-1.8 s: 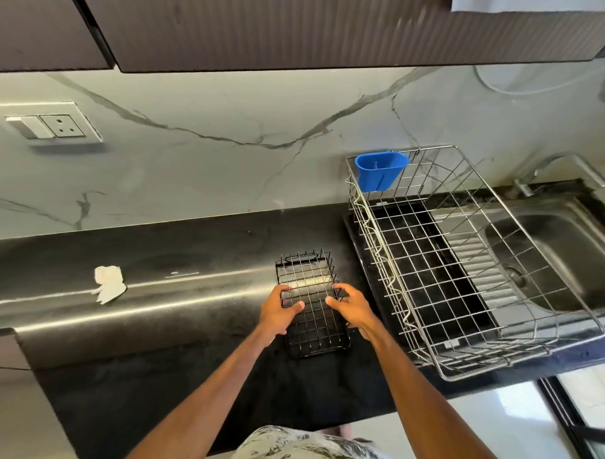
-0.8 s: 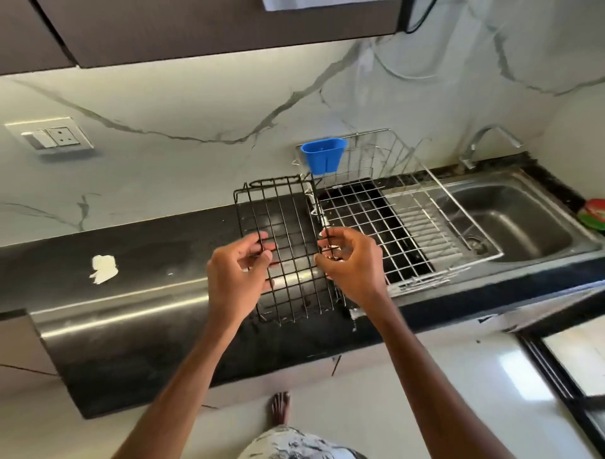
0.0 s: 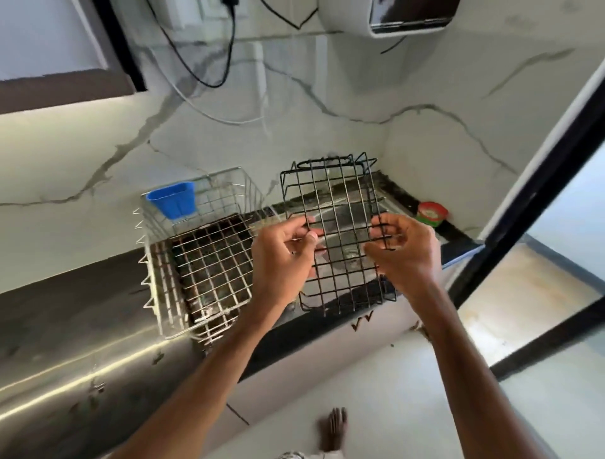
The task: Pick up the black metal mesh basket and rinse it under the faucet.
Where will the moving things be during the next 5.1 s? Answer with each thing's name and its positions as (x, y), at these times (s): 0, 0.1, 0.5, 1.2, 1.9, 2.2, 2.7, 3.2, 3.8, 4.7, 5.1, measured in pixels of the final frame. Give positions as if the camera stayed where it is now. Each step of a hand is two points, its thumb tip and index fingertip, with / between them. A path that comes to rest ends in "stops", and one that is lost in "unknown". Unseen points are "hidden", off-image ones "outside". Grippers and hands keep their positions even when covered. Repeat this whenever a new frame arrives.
black wire mesh basket: (337, 235) (361, 221) (405, 183) (397, 181) (370, 201) (365, 207) (368, 207) (364, 207) (363, 208) (350, 200) (347, 199)
left hand: (312, 234)/(308, 215) (335, 221)/(330, 204) (382, 187)/(379, 174) (378, 185)/(372, 181) (362, 200)/(359, 198) (349, 204)/(349, 203) (331, 195)/(331, 179) (318, 203)/(327, 185) (328, 196)/(337, 204) (331, 184)/(342, 192) (330, 181)/(341, 189)
right hand: (363, 242)/(373, 219) (383, 229)/(392, 207) (419, 194)/(422, 180) (400, 169)/(403, 178) (374, 201)/(386, 199) (369, 204)/(380, 203) (371, 206)/(382, 202) (369, 204)/(379, 202) (370, 203)/(377, 205) (349, 184)/(341, 182) (346, 184)/(339, 181)

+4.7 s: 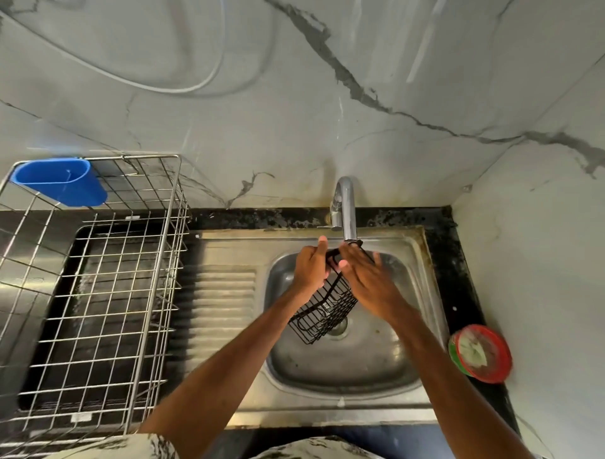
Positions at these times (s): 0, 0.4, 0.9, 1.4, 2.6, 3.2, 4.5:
black wire mesh basket: (328, 295) (323, 292) (323, 288) (324, 282) (333, 272) (333, 272) (328, 269)
left hand: (322, 239)/(331, 262) (327, 230)/(334, 255) (333, 243)/(337, 262) (333, 251)/(338, 263) (323, 277)/(330, 269) (323, 272)/(329, 269) (318, 269)/(327, 265)
right hand: (343, 263)/(342, 242) (337, 262)/(336, 240) (340, 287)/(343, 260) (333, 290)/(341, 257) (336, 247)/(334, 238) (327, 255)/(330, 243) (329, 314)/(337, 275)

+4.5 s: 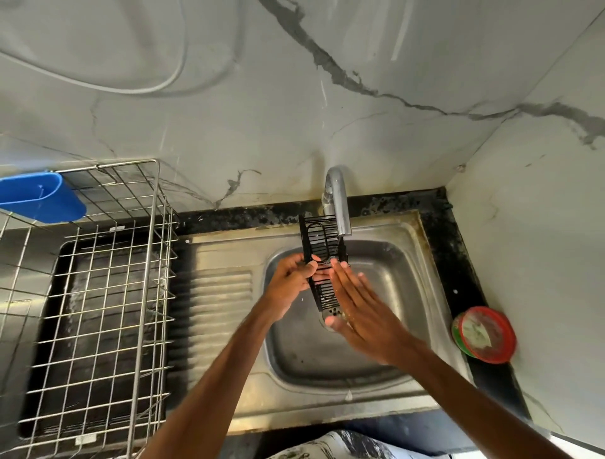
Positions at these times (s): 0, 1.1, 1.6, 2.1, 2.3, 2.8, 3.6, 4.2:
black wire mesh basket: (323, 265) (349, 264) (348, 271) (363, 267) (352, 271) (349, 265) (359, 255) (341, 250)
left hand: (314, 266)/(322, 261) (317, 249)/(312, 250) (300, 277)/(303, 281) (314, 260)/(317, 264) (309, 265)/(309, 272) (308, 254)/(305, 270) (320, 239)/(316, 249) (302, 247)/(298, 267)
right hand: (329, 313)/(334, 271) (356, 283)/(338, 243) (348, 293)/(326, 255) (303, 276)/(309, 243) (331, 255)/(344, 231) (314, 294)/(323, 257) (333, 263)/(362, 237) (327, 273)/(354, 248)

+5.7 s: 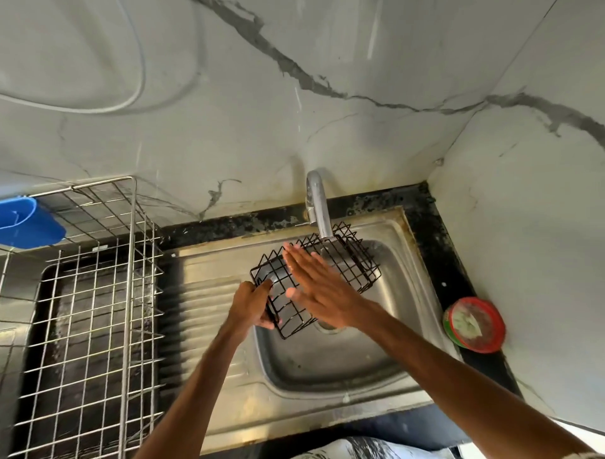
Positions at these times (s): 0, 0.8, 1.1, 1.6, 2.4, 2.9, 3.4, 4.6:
black wire mesh basket: (317, 278) (314, 276) (312, 282) (312, 282) (306, 287) (310, 290) (314, 286) (317, 275)
left hand: (272, 283)/(273, 298) (277, 288)/(281, 301) (274, 303)/(281, 312) (279, 307)/(295, 317) (276, 305)/(282, 317) (276, 313)/(283, 320) (282, 324)/(284, 321) (307, 238)/(307, 254)
right hand: (289, 290)/(290, 249) (304, 260)/(338, 240) (295, 258)/(317, 234) (291, 312)/(302, 279) (325, 253)/(338, 231) (343, 242)/(358, 234) (324, 254)/(330, 248) (339, 272)/(330, 243)

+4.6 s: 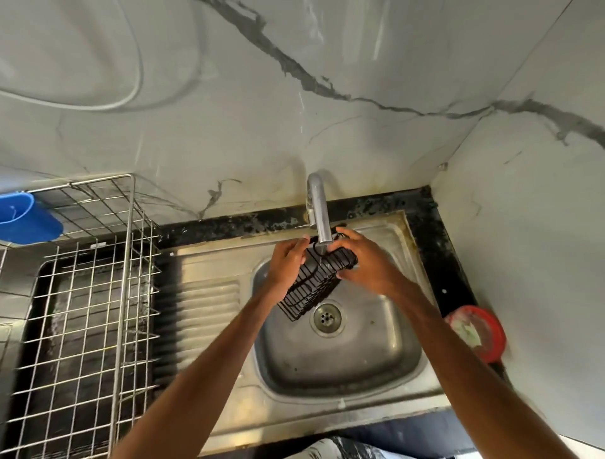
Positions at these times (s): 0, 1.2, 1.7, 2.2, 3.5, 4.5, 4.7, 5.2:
black wire mesh basket: (315, 279) (303, 298) (303, 297) (306, 293) (312, 288) (307, 288) (312, 286) (318, 284)
left hand: (306, 241)/(305, 258) (282, 258)/(291, 261) (286, 256)/(295, 262) (285, 254)/(294, 256) (265, 272)/(262, 284) (262, 272)/(258, 289) (268, 281)/(273, 288) (281, 253)/(303, 271)
right hand: (337, 277)/(329, 248) (315, 279)/(312, 253) (296, 302)/(298, 266) (321, 250)/(317, 252) (284, 281)/(301, 249) (355, 285)/(354, 299) (348, 270)/(338, 283) (355, 244)/(350, 254)

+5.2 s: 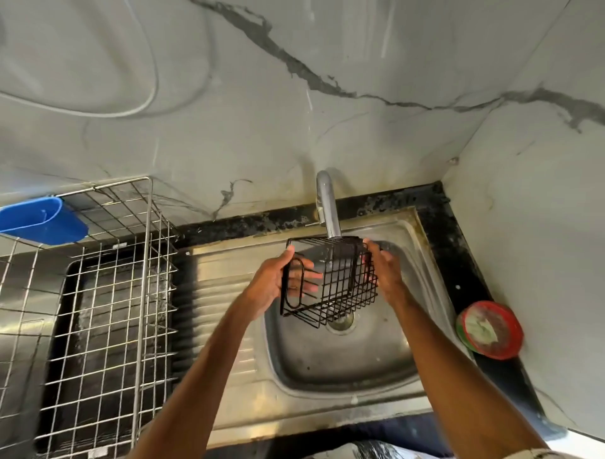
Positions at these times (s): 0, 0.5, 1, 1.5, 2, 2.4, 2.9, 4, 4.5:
black wire mesh basket: (329, 280) (321, 292) (324, 284) (315, 283) (304, 291) (303, 292) (304, 287) (331, 292) (356, 297)
left hand: (292, 249)/(313, 267) (304, 245)/(316, 266) (310, 237)/(318, 255) (303, 238)/(310, 259) (287, 245)/(296, 268) (280, 247)/(287, 269) (278, 245)/(284, 269) (317, 248)/(315, 266) (324, 254)/(329, 271)
right hand: (365, 241)/(360, 250) (334, 245)/(325, 243) (336, 255)/(329, 241) (337, 253)/(331, 241) (328, 253)/(322, 246) (334, 253)/(326, 247) (343, 248)/(342, 250) (339, 266)/(336, 258) (373, 270)/(375, 274)

